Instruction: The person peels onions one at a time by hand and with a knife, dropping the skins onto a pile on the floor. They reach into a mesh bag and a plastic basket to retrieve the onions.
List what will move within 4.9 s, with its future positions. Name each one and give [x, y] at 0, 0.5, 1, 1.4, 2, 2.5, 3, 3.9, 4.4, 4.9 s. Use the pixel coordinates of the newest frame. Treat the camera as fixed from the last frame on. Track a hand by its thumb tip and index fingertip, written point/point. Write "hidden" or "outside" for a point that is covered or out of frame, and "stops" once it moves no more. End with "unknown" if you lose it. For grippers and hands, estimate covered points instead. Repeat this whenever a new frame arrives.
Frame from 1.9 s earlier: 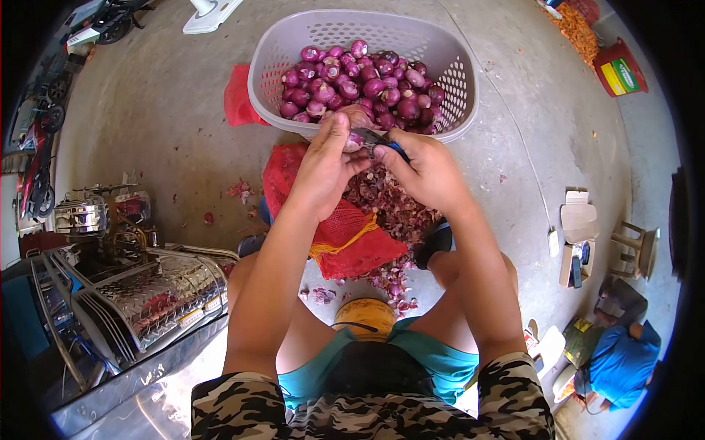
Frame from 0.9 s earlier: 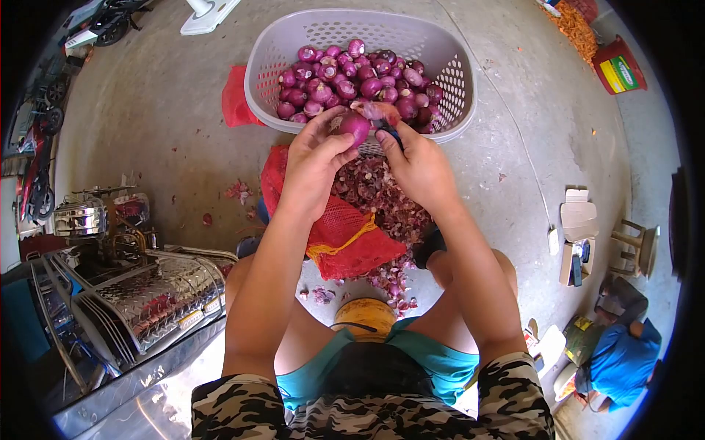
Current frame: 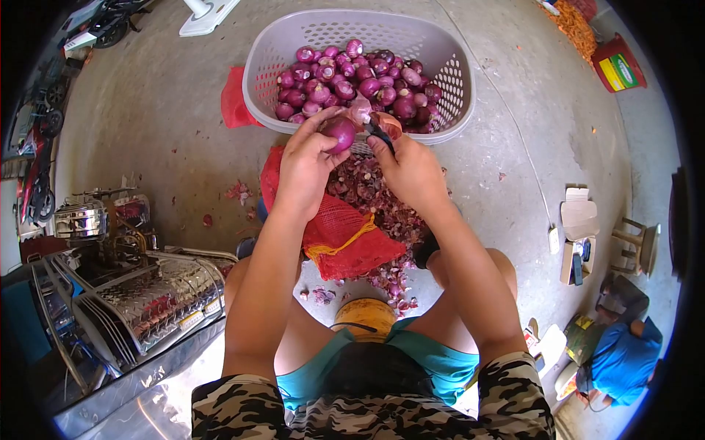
red onion: [338, 133] [341, 131] [325, 136] [338, 146] [359, 181] [354, 167] [361, 142] [356, 145] [303, 110] [410, 77]
blue-handled knife: [379, 133] [375, 139] [381, 161] [402, 161] [402, 153] [397, 145] [391, 128] [373, 133] [379, 155] [402, 153]
left hand: [337, 135]/[337, 110] [335, 129]/[337, 109] [320, 134]/[328, 111] [354, 161]/[331, 111] [367, 192]/[387, 127] [356, 186]/[357, 125] [361, 167]/[354, 108] [358, 174]/[345, 112] [317, 113]/[289, 96] [351, 263]/[345, 234]
right hand: [376, 143]/[383, 134] [368, 147]/[375, 148] [380, 169]/[394, 163] [412, 166]/[411, 156] [399, 164]/[409, 153] [396, 156]/[406, 145] [383, 140]/[383, 137] [367, 139]/[361, 161] [385, 142]/[389, 164] [390, 171]/[415, 158]

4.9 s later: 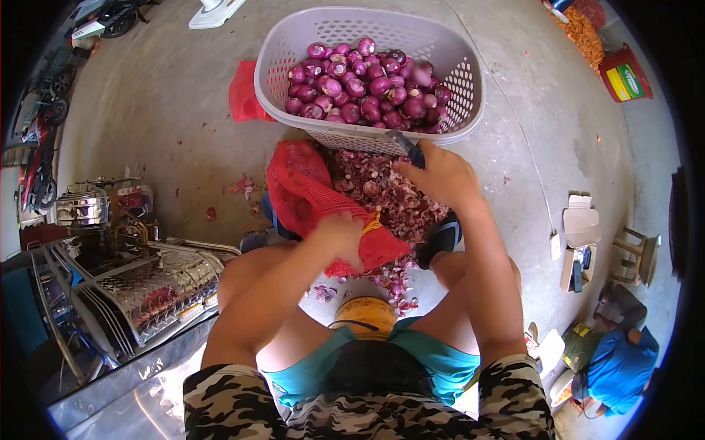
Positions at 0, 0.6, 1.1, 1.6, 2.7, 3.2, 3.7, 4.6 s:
blue-handled knife: [413, 152] [397, 176] [382, 167] [384, 179] [360, 223] [346, 206] [343, 195] [347, 209]
red mesh bag with yellow drawstring: [322, 208] [322, 212] [327, 214] [317, 206] [303, 207] [292, 199] [300, 180] [284, 200]
left hand: [357, 259]/[352, 231] [352, 247]/[360, 229] [320, 159]/[331, 158] [280, 177]/[280, 154] [265, 217]/[277, 213] [300, 200]/[301, 175] [291, 151]/[293, 146] [265, 185]/[253, 150]
right hand: [401, 169]/[426, 158] [387, 195]/[406, 168] [371, 193]/[392, 161] [367, 174]/[361, 163] [361, 191]/[338, 188] [350, 166]/[320, 170] [326, 189]/[342, 185] [344, 181]/[329, 192]

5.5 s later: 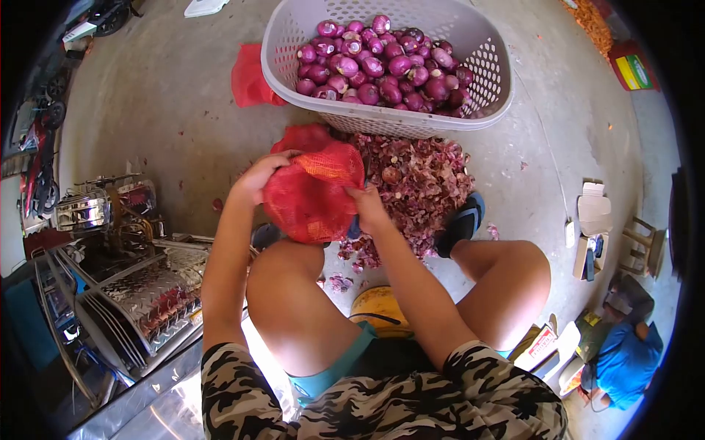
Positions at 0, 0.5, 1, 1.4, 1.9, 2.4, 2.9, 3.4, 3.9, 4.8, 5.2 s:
blue-handled knife: [356, 218] [367, 193] [345, 230] [333, 162] [366, 210] [356, 193] [364, 218] [349, 193] [343, 155] [357, 210] [368, 200]
red mesh bag with yellow drawstring: [314, 189] [315, 187] [309, 175] [299, 181] [314, 184] [314, 181] [313, 182] [309, 185] [296, 183] [312, 181] [311, 184]
left hand: [293, 164]/[307, 156] [295, 160]/[280, 142] [275, 185]/[275, 171] [276, 171]/[287, 165] [285, 177]/[274, 156] [302, 156]/[308, 151] [234, 163]/[230, 169] [289, 197]/[284, 195] [267, 166]/[280, 156] [271, 175]/[271, 165] [255, 174]/[257, 166]
right hand: [342, 189]/[341, 178] [359, 165]/[342, 166] [348, 189]/[334, 192] [320, 172]/[336, 150] [353, 162]/[340, 164] [335, 195]/[348, 186] [363, 178]/[349, 174] [335, 201]/[353, 180] [332, 159]/[333, 149] [365, 173]/[347, 165] [366, 168]/[362, 162]

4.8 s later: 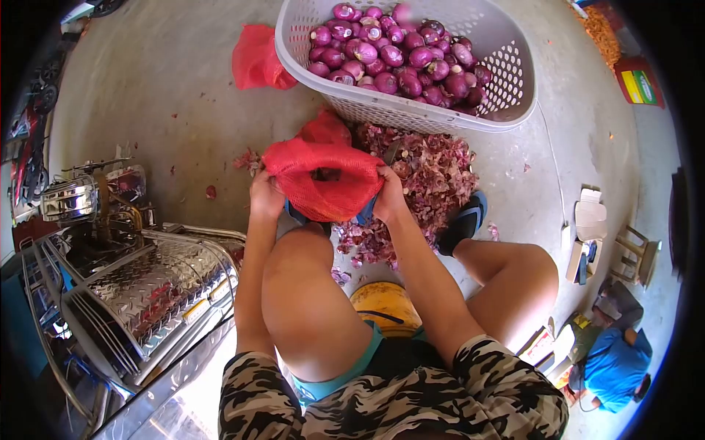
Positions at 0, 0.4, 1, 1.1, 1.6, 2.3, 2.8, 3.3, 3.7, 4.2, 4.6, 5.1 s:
blue-handled knife: [368, 206] [379, 195] [390, 169] [388, 165] [385, 175] [425, 135] [524, 143] [534, 123] [535, 124] [519, 113] [513, 111] [509, 118]
red mesh bag with yellow drawstring: [323, 173] [322, 176] [325, 167] [328, 165] [327, 167] [375, 187] stops
red onion: hidden hidden hidden hidden hidden [346, 128] [479, 111] [513, 126] [516, 124] [504, 120] [506, 118] [486, 96]
left hand: [275, 163]/[274, 152] [259, 162]/[261, 153] [316, 186]/[313, 159] [320, 181]/[314, 155] [332, 186]/[334, 162] [328, 126]/[347, 100] [473, 104]/[467, 74] [507, 137]/[499, 83] [510, 149]/[503, 78] [500, 149]/[489, 77] [507, 143]/[496, 78] [487, 108]/[470, 60]
right hand: [378, 166]/[359, 157] [379, 161]/[374, 155] [378, 163]/[386, 158] [377, 160]/[392, 151] [367, 168]/[390, 165] [430, 125]/[414, 128] [539, 115]/[511, 101] [527, 135]/[514, 127] [516, 131]/[527, 128] [516, 124]/[503, 135] [522, 121]/[499, 135] [510, 126]/[505, 129]

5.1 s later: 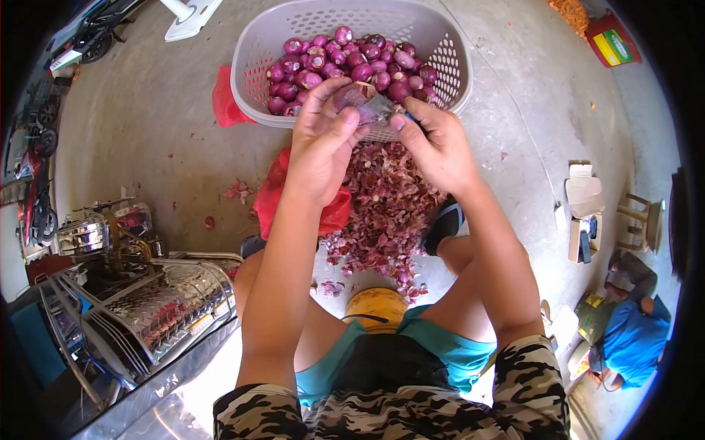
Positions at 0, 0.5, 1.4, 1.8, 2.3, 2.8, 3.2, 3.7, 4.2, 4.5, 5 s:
blue-handled knife: [397, 112] [396, 102] [372, 109] [366, 114] [398, 107] [395, 99] [385, 104] [415, 108] [399, 103] [393, 102] [389, 111]
red onion: [357, 103] [340, 97] [336, 94] [332, 91] [367, 99] [367, 101] [365, 96] [373, 101] [370, 105] [367, 99] [345, 96]
left hand: [353, 113]/[341, 78] [352, 110]/[331, 71] [333, 94]/[331, 82] [313, 88]/[327, 82] [348, 101]/[359, 82] [358, 118]/[361, 82] [357, 112]/[355, 75] [355, 110]/[357, 81] [368, 122]/[358, 87] [373, 118]/[350, 84] [363, 111]/[330, 73]
right hand: [391, 120]/[403, 123] [396, 120]/[401, 116] [374, 129]/[386, 123] [372, 135]/[386, 131] [372, 114]/[386, 106] [381, 109]/[380, 112] [380, 116]/[378, 119] [388, 123]/[398, 110] [382, 111]/[389, 119] [384, 111]/[382, 125] [385, 124]/[395, 125]

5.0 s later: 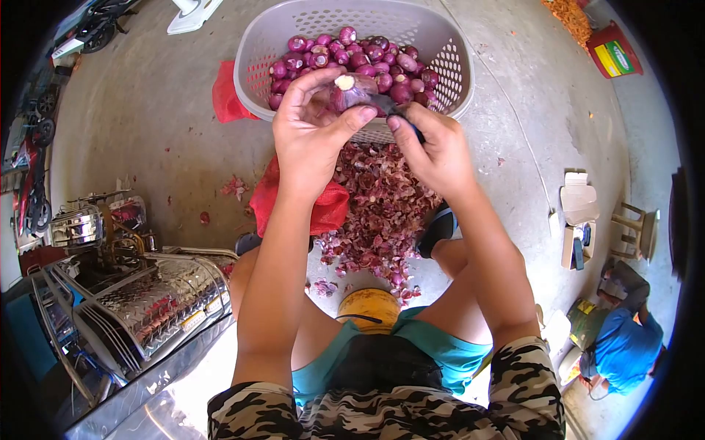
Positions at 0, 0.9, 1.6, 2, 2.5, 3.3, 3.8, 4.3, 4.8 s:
blue-handled knife: [395, 111] [380, 109] [380, 112] [374, 115] [404, 107] [380, 108] stops
red onion: [354, 95] [338, 95] [343, 96] [339, 94] [339, 94] [351, 101] [350, 101] [349, 100] [344, 101]
left hand: [371, 110]/[340, 71] [358, 105]/[323, 75] [352, 99]/[327, 77] [327, 91]/[317, 79] [361, 108]/[325, 71] [374, 123]/[340, 78] [377, 118]/[341, 84] [375, 118]/[337, 82] [368, 120]/[334, 83]
right hand: [391, 124]/[401, 126] [380, 120]/[385, 108] [383, 128]/[395, 130] [379, 135]/[391, 137] [392, 122]/[389, 96] [387, 124]/[376, 91] [386, 119]/[376, 92] [385, 121]/[377, 90] [379, 127]/[371, 93]

